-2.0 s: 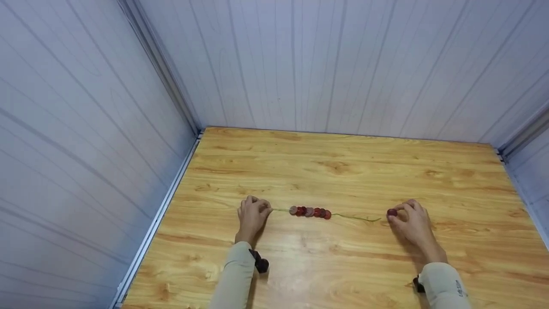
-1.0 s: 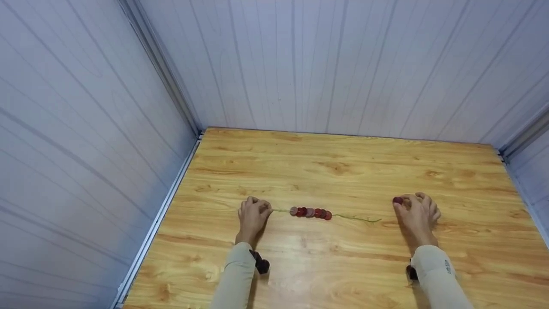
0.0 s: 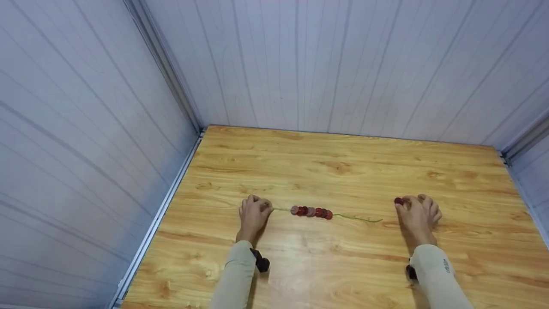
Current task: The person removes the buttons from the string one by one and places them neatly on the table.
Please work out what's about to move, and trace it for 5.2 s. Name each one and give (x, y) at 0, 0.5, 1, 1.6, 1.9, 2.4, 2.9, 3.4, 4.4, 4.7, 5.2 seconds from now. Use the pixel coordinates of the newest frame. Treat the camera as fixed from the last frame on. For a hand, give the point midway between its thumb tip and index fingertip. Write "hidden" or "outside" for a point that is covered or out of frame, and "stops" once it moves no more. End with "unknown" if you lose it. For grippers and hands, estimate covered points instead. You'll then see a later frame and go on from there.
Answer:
right hand: (398, 200) (392, 192) (375, 190) (355, 195) (347, 198) (340, 202) (332, 207) (327, 211) (324, 213) (325, 214) (330, 212)

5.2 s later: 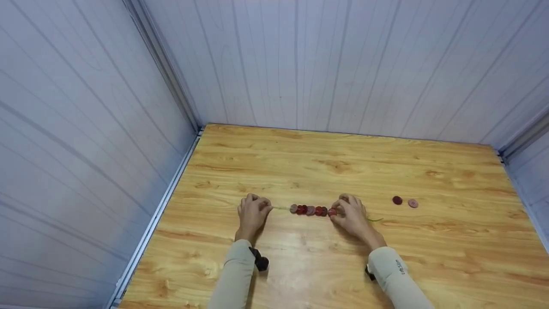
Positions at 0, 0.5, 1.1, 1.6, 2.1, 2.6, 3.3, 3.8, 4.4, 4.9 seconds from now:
red button: (332, 212) (336, 212) (343, 212) (348, 213) (353, 213) (358, 213) (361, 213) (365, 214) (369, 213) (374, 214)
right hand: (329, 211) (332, 211) (339, 211) (344, 212) (350, 213) (354, 212) (358, 213) (363, 213) (367, 213) (371, 213)

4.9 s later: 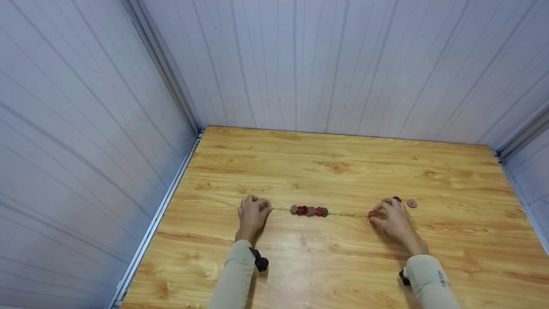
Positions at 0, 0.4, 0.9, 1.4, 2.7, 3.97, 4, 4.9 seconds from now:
red button: (373, 214) (377, 214) (380, 215) (383, 215) (388, 217) (413, 215) stops
right hand: (370, 213) (374, 213) (377, 213) (381, 213) (384, 216) (410, 213) stops

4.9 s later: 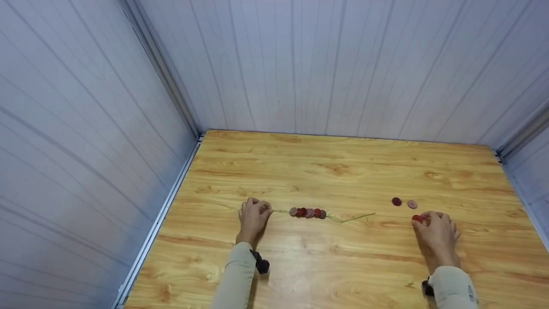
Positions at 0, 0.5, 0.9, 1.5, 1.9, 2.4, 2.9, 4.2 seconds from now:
right hand: (413, 217) (414, 216) (414, 213) (403, 201) (384, 198) (365, 199) (351, 202) (321, 212)

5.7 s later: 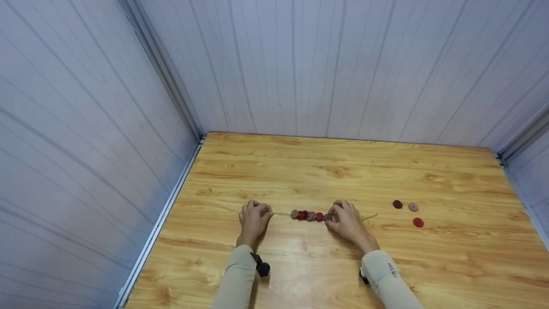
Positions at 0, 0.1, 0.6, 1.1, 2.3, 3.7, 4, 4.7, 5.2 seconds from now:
dark gray button: (328, 217) (329, 217) (337, 218) (343, 218) (360, 217) (374, 217) (378, 217) (388, 218) (392, 219)
right hand: (325, 217) (326, 217) (333, 217) (340, 218) (357, 217) (371, 216) (375, 216) (386, 216) (390, 218)

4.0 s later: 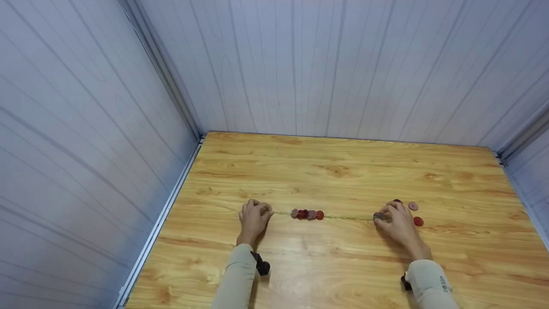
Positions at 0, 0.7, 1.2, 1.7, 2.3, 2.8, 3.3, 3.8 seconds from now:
dark gray button: (378, 216) (388, 217) (392, 218) (399, 215) stops
right hand: (375, 215) (386, 215) (390, 217) (397, 213) (391, 208) (361, 205) (334, 207) (317, 213)

